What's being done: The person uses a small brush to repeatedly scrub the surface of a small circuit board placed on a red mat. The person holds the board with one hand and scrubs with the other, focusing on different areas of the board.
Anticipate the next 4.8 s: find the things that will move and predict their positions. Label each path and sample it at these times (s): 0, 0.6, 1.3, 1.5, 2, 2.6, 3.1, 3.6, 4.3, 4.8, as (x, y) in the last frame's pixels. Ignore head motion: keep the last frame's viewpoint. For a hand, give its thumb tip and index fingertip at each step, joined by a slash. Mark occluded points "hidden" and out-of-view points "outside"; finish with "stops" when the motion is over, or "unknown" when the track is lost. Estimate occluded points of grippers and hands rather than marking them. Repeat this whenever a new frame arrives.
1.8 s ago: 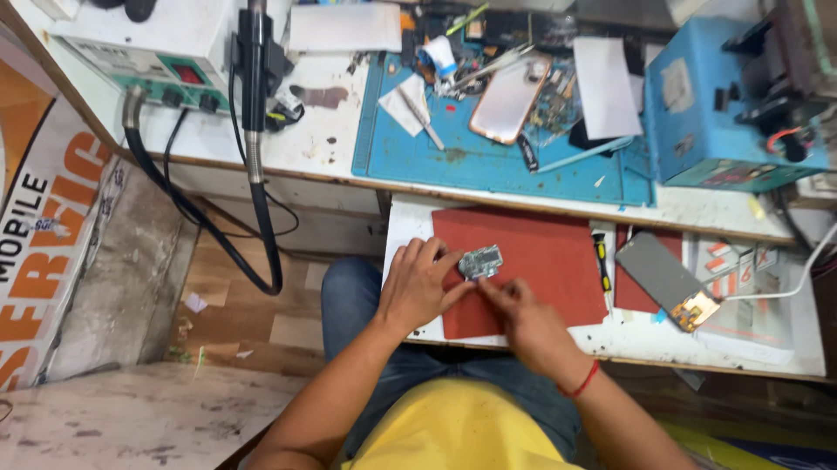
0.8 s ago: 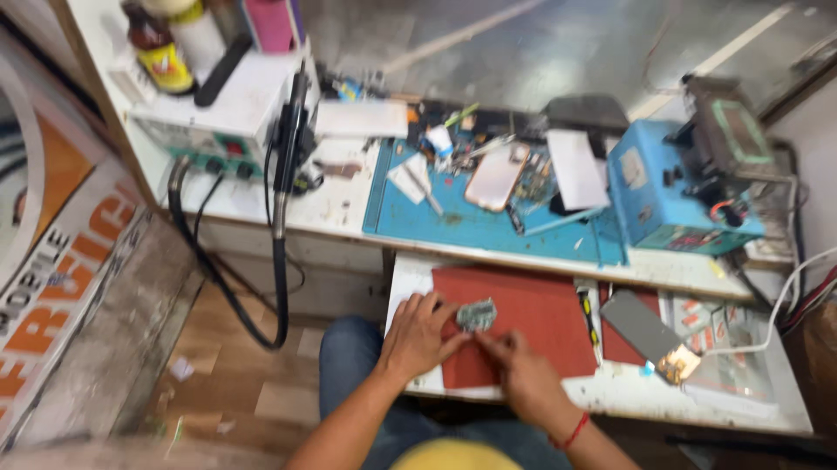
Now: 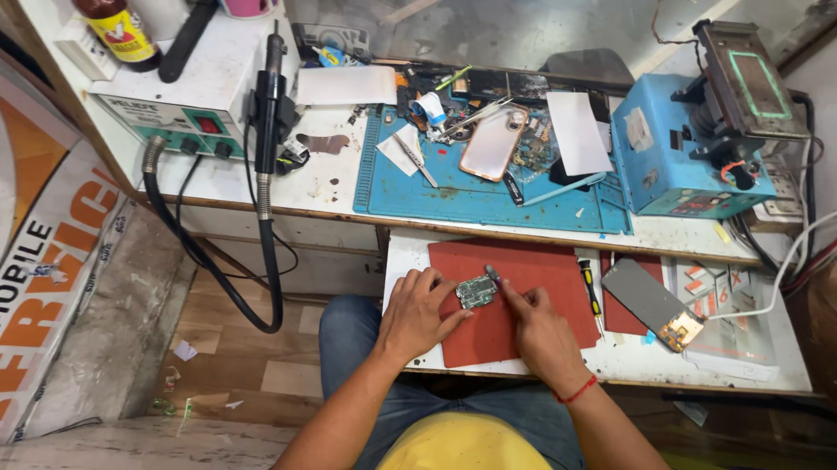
purple toothbrush: (497, 278) (471, 307) (472, 302) (486, 294) (477, 302) (496, 291) (492, 292) (492, 280) (489, 292) (479, 301)

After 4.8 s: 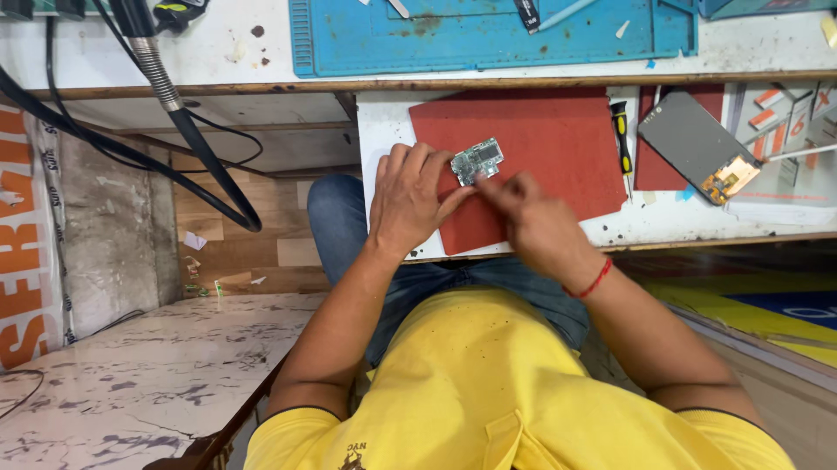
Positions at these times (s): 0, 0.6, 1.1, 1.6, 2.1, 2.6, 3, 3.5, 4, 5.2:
purple toothbrush: (477, 176) (503, 148) (480, 178) (496, 164) (495, 139) (489, 175) (497, 168) (475, 182) (481, 178) (495, 161)
right hand: (526, 202)/(492, 165) (531, 207)/(500, 171) (530, 214)/(494, 174) (559, 178)/(500, 166) (547, 193)/(497, 163) (542, 203)/(508, 165) (539, 208)/(506, 165) (527, 210)/(493, 172) (524, 214)/(488, 178) (526, 198)/(496, 160)

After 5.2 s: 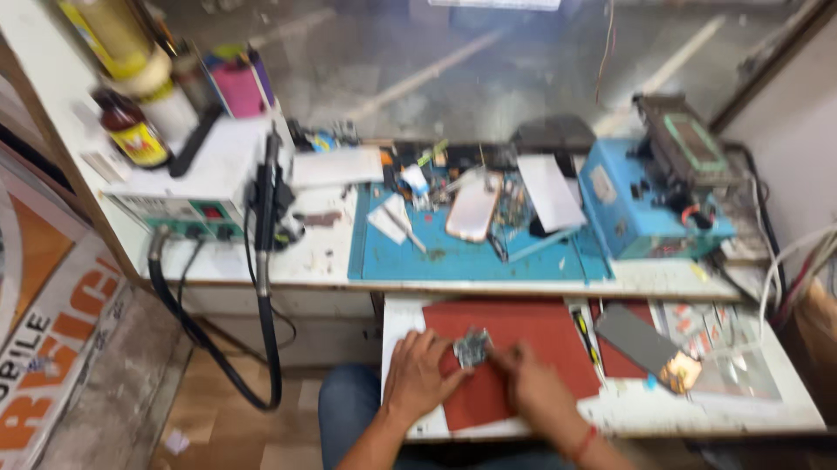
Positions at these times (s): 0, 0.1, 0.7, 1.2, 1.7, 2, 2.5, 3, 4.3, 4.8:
purple toothbrush: (485, 345) (479, 349) (488, 350) (489, 333) (487, 335) (471, 362) (474, 358) (475, 359) (479, 363) (473, 370)
left hand: (467, 375)/(450, 343) (466, 374)/(449, 345) (470, 376)/(453, 342) (472, 373)/(454, 343) (472, 373)/(453, 344) (468, 371)/(453, 344) (470, 373)/(455, 341) (468, 374)/(451, 344) (469, 403)/(467, 379) (467, 399)/(464, 375)
right hand: (512, 376)/(486, 344) (512, 382)/(483, 350) (516, 392)/(487, 360) (517, 382)/(490, 351) (516, 380)/(489, 345) (516, 389)/(484, 355) (510, 385)/(481, 351) (511, 390)/(485, 359) (510, 384)/(484, 355) (519, 396)/(488, 364)

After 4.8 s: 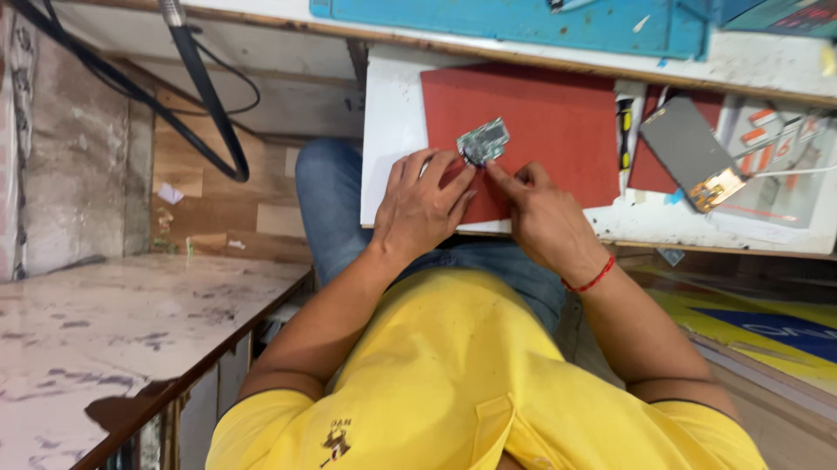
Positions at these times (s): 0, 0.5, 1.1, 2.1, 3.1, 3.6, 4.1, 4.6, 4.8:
purple toothbrush: (479, 161) (473, 157) (486, 138) (476, 154) (548, 128) (459, 170) (475, 161) (480, 144) (471, 155)
left hand: (467, 193)/(469, 165) (477, 186)/(460, 147) (471, 177)/(448, 146) (468, 170)/(446, 137) (448, 139)/(445, 130) (457, 177)/(447, 132) (460, 174)/(442, 137) (466, 175)/(454, 133) (467, 175)/(456, 134)
right hand: (527, 195)/(498, 156) (519, 190)/(489, 158) (532, 186)/(497, 145) (521, 187)/(490, 150) (552, 155)/(554, 123) (509, 202)/(479, 163) (516, 195)/(488, 153) (515, 201)/(488, 162) (521, 196)/(492, 152)

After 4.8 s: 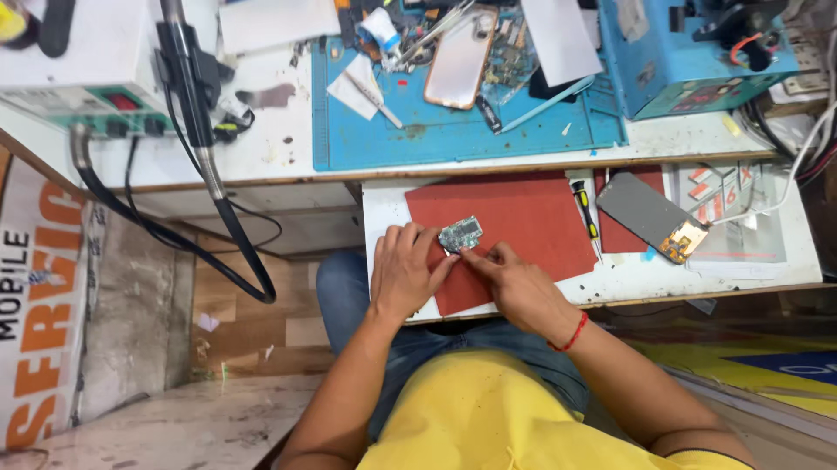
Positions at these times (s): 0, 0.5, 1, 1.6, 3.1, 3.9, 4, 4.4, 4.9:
purple toothbrush: (456, 249) (459, 259) (458, 256) (478, 228) (474, 232) (471, 247) (454, 258) (470, 241) (472, 237)
right hand: (506, 277)/(473, 245) (500, 286)/(468, 255) (499, 282)/(465, 251) (509, 265)/(486, 232) (503, 270)/(481, 241) (506, 276)/(476, 244) (495, 284)/(466, 253) (507, 274)/(476, 243) (507, 273)/(479, 241)

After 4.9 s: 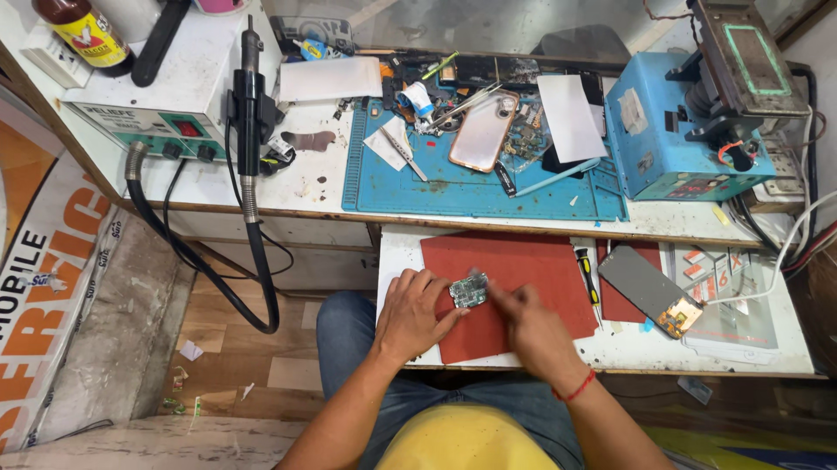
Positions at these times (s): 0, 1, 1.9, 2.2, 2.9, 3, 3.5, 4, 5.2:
purple toothbrush: (484, 283) (489, 281) (486, 288) (474, 290) (489, 276) (468, 299) (485, 280) (485, 281) (495, 280)
right hand: (515, 321)/(491, 288) (522, 322)/(495, 286) (514, 321)/(490, 292) (499, 320)/(480, 293) (515, 315)/(495, 281) (507, 331)/(479, 300) (519, 315)/(491, 280) (517, 321)/(495, 284) (518, 315)/(500, 289)

